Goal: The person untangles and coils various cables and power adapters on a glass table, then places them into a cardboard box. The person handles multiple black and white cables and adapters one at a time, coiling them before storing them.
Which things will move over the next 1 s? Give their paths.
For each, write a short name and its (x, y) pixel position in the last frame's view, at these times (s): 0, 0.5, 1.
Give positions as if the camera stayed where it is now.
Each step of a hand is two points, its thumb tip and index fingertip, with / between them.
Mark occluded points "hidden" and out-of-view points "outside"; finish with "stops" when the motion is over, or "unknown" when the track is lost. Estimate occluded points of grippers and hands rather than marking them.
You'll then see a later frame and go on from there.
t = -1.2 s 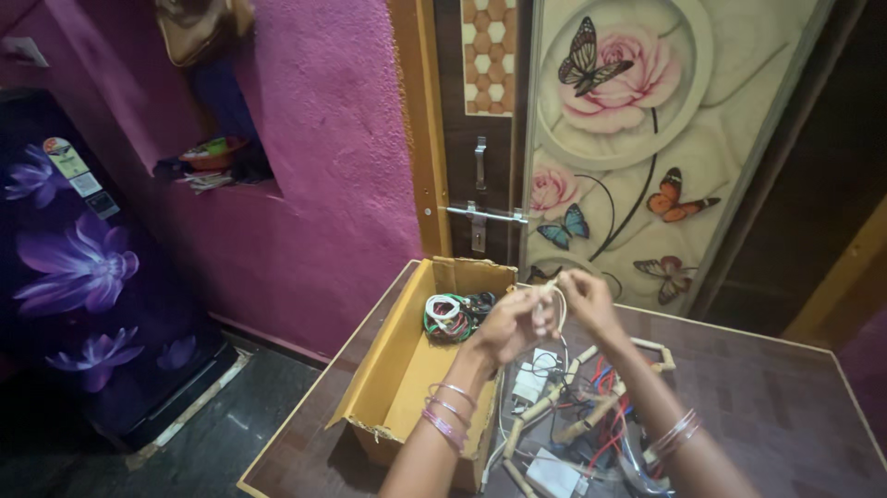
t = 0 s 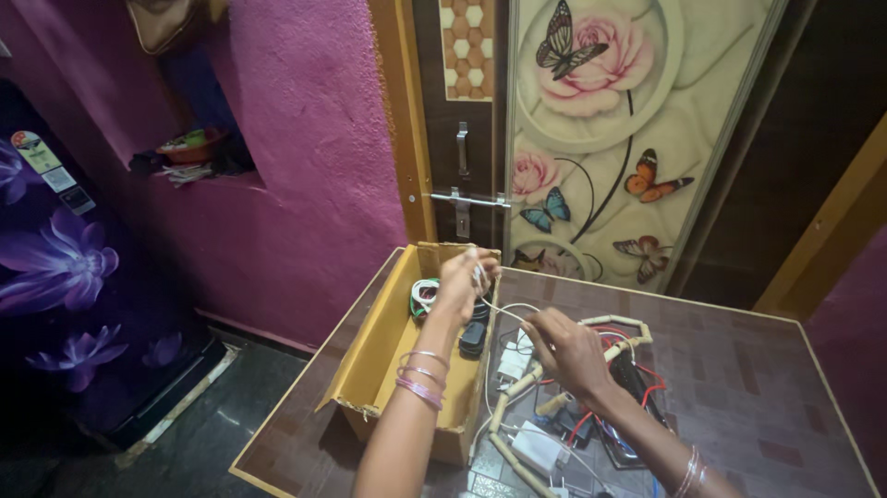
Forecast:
white charging cable: (485, 288) (533, 297) (521, 287)
left hand: (473, 252)/(487, 256) (530, 296)/(543, 310) (498, 271)/(504, 285)
right hand: (525, 329)/(530, 326) (543, 287)/(547, 283) (554, 292)/(544, 296)

